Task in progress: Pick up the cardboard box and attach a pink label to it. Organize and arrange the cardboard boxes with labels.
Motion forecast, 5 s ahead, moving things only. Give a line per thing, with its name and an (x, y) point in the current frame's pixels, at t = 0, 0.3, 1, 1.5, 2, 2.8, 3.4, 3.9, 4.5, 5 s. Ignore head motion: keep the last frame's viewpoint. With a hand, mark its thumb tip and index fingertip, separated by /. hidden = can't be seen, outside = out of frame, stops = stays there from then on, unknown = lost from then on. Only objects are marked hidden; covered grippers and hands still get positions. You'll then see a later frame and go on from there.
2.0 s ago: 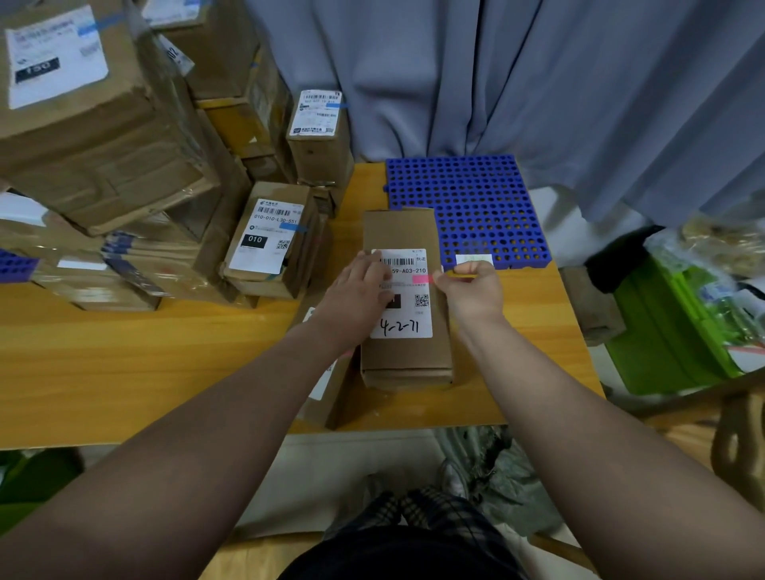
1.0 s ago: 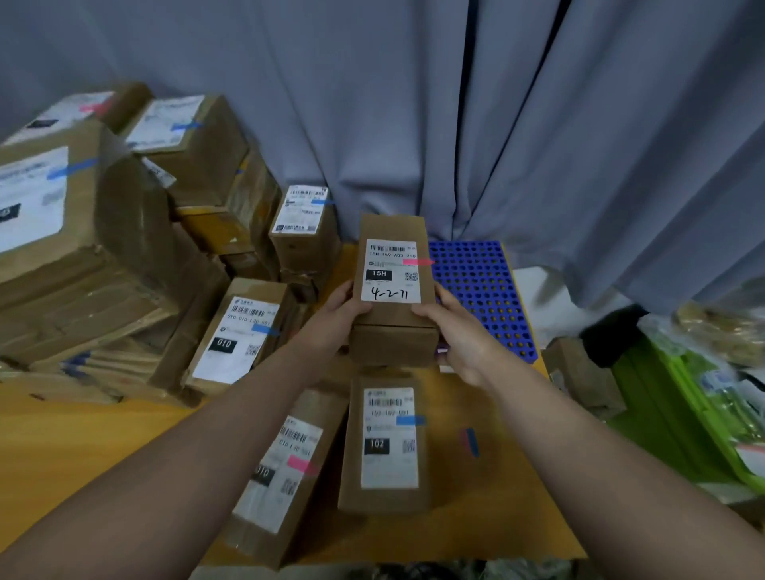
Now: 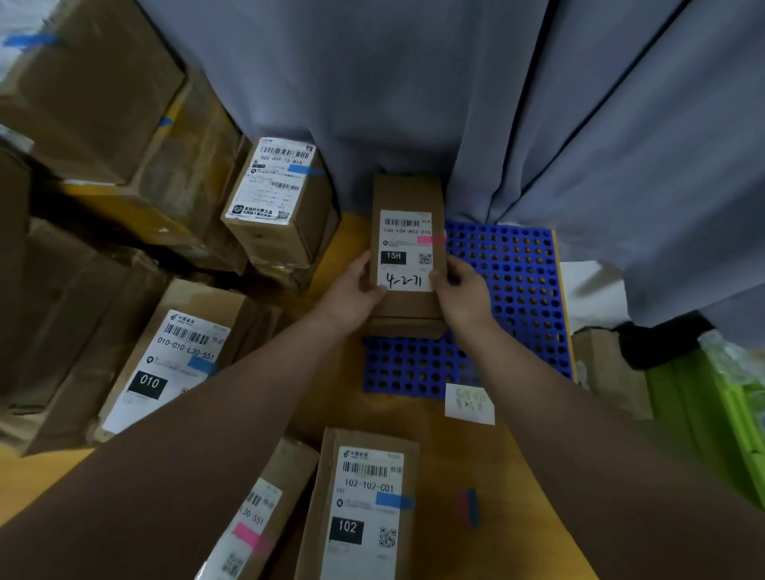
long cardboard box with handwritten number and pink tag: (406, 254) (392, 255) stops
flat cardboard box labeled 102 with blue tag: (362, 508) (362, 508) (362, 508) (380, 472) (486, 348) (479, 257) (348, 219) (310, 366) (376, 483) (386, 483)
cardboard box labeled 010 with pink tag: (255, 520) (255, 520) (255, 520) (255, 520) (255, 520) (255, 520) (255, 520) (255, 520) (262, 513) (351, 404)
left hand: (385, 283)/(369, 246) (366, 281)/(351, 243) (324, 426)/(316, 377) outside/(330, 525) (356, 418)/(353, 369) (391, 305)/(377, 265) (334, 267)/(310, 234) (238, 371)/(249, 368) (293, 539)/(258, 431) (413, 390)/(325, 290)
right hand: (434, 267)/(441, 252) (412, 271)/(429, 256) (405, 415)/(424, 392) (367, 556)/(411, 509) (515, 431)/(537, 403) (511, 280)/(527, 281) (384, 294)/(408, 242) (323, 396)/(335, 375) (387, 506)/(419, 479) (345, 481)/(418, 380)

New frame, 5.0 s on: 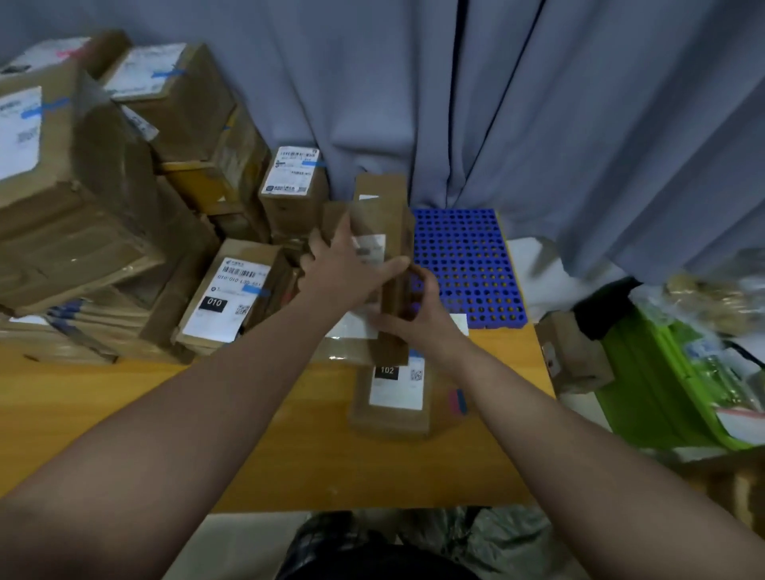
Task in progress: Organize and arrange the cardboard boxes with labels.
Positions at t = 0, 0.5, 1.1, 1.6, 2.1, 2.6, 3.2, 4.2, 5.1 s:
cardboard box labeled 010 with pink tag: (365, 285) (445, 243) (434, 236) stops
cardboard box labeled 150 with pink tag: (66, 54) (66, 54) (66, 54) (66, 54) (66, 54) (66, 54) (75, 83) outside (521, 155)
left hand: (404, 259)/(342, 212) (378, 244)/(364, 215) (376, 239)/(368, 218) (382, 189)/(366, 175) (202, 25)/(186, 5) outside outside outside (492, 164)/(487, 154)
right hand: (368, 308)/(407, 264) (459, 239)/(481, 233) (455, 227)/(461, 225) (433, 178)/(449, 158) (278, 20)/(297, 1) (19, 39)/(52, 33) outside/(35, 58) outside (544, 150)/(570, 139)

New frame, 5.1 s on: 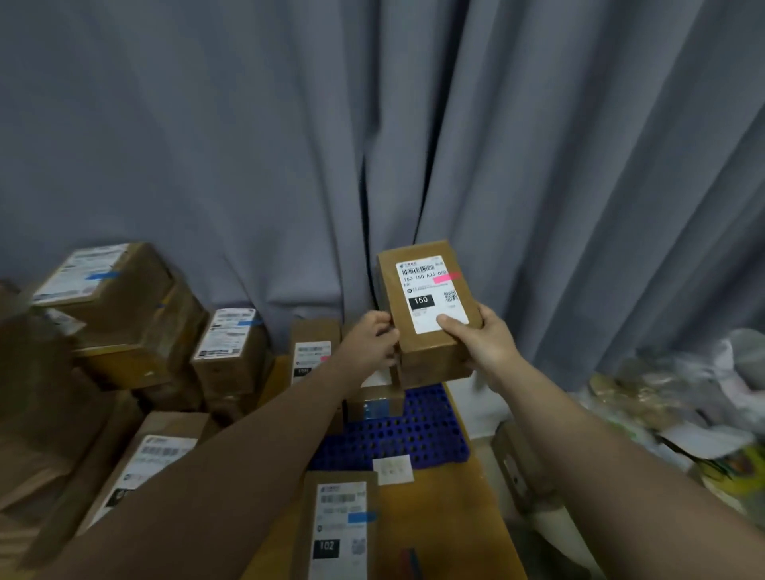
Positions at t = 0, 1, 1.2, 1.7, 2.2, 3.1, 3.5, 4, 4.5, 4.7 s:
flat cardboard box labeled 102 with blue tag: (337, 526) (337, 526) (337, 526) (337, 526) (337, 542) outside outside outside outside outside
cardboard box labeled 150 with pink tag: (427, 311) (427, 342) (426, 341) (432, 334) stops
left hand: (399, 329)/(395, 319) (344, 385)/(322, 365) (342, 382)/(320, 361) (325, 416)/(309, 397) (321, 514)/(296, 511) outside outside outside outside outside
right hand: (437, 316)/(459, 301) (437, 337)/(461, 343) (436, 335)/(463, 333) (388, 396)/(397, 371) (359, 510)/(390, 533) outside outside outside outside outside

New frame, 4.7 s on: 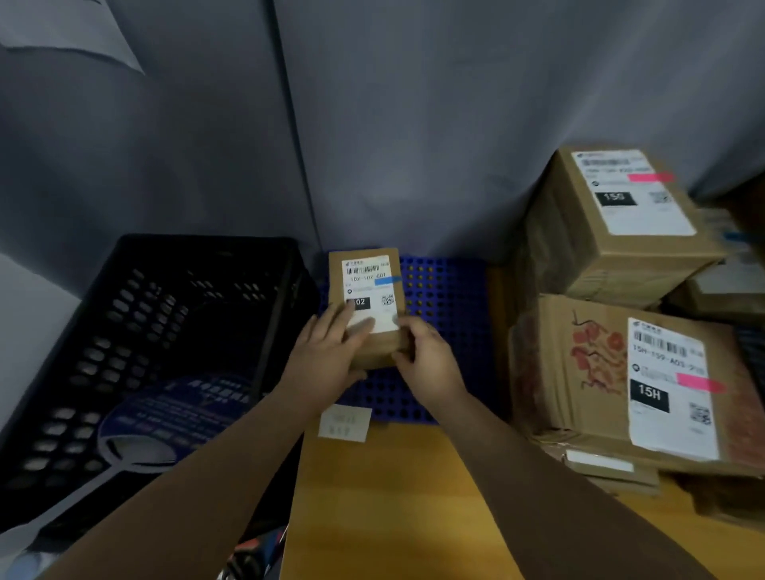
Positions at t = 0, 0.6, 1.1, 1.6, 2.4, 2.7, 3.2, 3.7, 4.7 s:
flat cardboard box labeled 102 with blue tag: (368, 303) (354, 274) (352, 275) (354, 282) stops
cardboard box with red print labeled 15H: (646, 385) (646, 385) (646, 385) (609, 380) (753, 311) hidden hidden outside outside
left hand: (361, 374)/(365, 319) (326, 324)/(341, 287) (375, 283)/(370, 247) (583, 375)/(509, 357) (636, 515)/(560, 347) unknown
right hand: (397, 351)/(394, 318) (397, 326)/(404, 296) (425, 300)/(431, 261) (664, 387)/(673, 349) unknown

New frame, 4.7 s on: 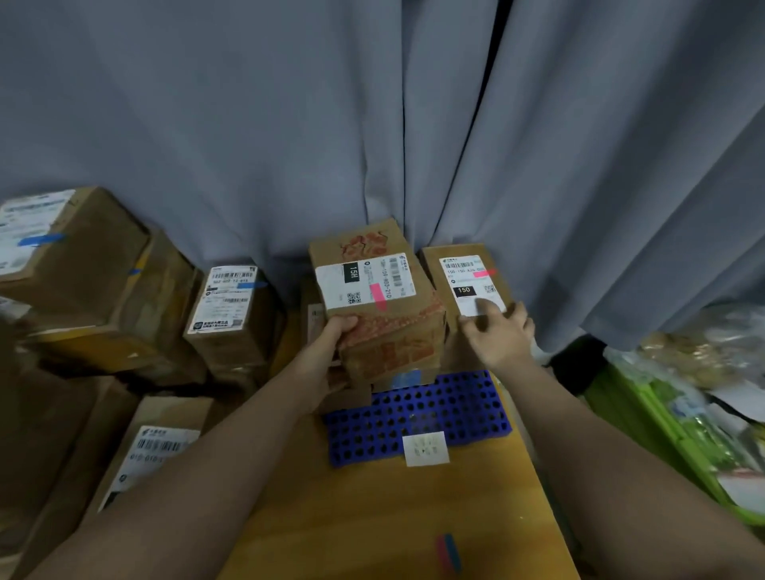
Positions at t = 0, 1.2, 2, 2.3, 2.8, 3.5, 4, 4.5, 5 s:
cardboard box with red print labeled 15H: (375, 299) (402, 303) (421, 296) (421, 296) (421, 296) (421, 296) hidden hidden hidden
left hand: (358, 321)/(358, 322) (393, 298)/(355, 284) (177, 285)/(166, 257) outside outside outside outside outside outside
right hand: (464, 313)/(480, 300) (474, 310)/(479, 296) (228, 303)/(227, 262) outside outside outside outside outside outside

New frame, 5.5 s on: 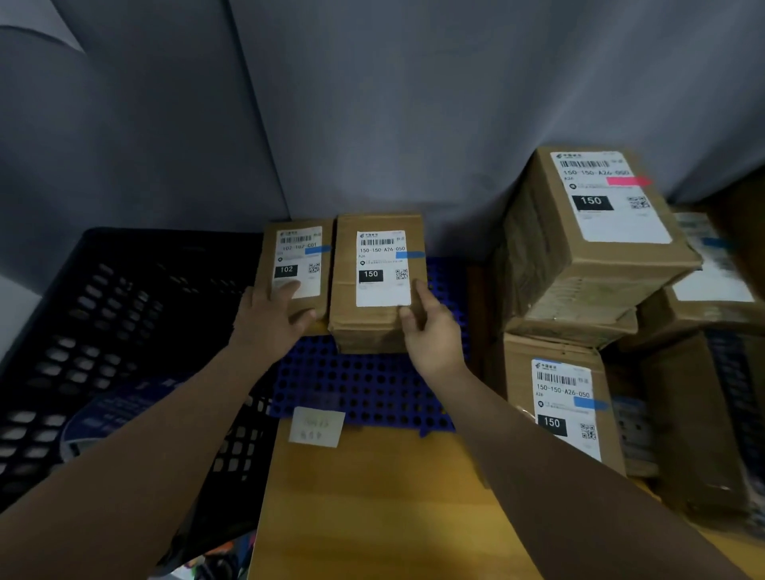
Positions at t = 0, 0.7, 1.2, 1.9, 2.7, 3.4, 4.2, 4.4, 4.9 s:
cardboard box labeled 150 with blue tag: (379, 279) (359, 266) (359, 266) (359, 266) (359, 266) (359, 266) (385, 269) (386, 272) (399, 282)
cardboard box labeled 150 with blue tag: (559, 407) (559, 407) (565, 447) (485, 403) (461, 269) (469, 256) (281, 270) (274, 267) (303, 256)
left hand: (313, 309)/(292, 278) (473, 374)/(448, 332) (550, 463)/(506, 439) (441, 460)/(415, 433) (419, 277)/(412, 275) (428, 279)/(418, 265) (220, 305)/(228, 295) (225, 291)/(224, 294) (260, 292)/(261, 290)
right hand: (407, 306)/(423, 273) (534, 406)/(526, 384) (593, 486)/(596, 466) (532, 504)/(573, 405) (511, 302)/(537, 271) (536, 280)/(535, 267) (349, 318)/(345, 292) (371, 357)/(361, 295) (447, 351)/(424, 330)

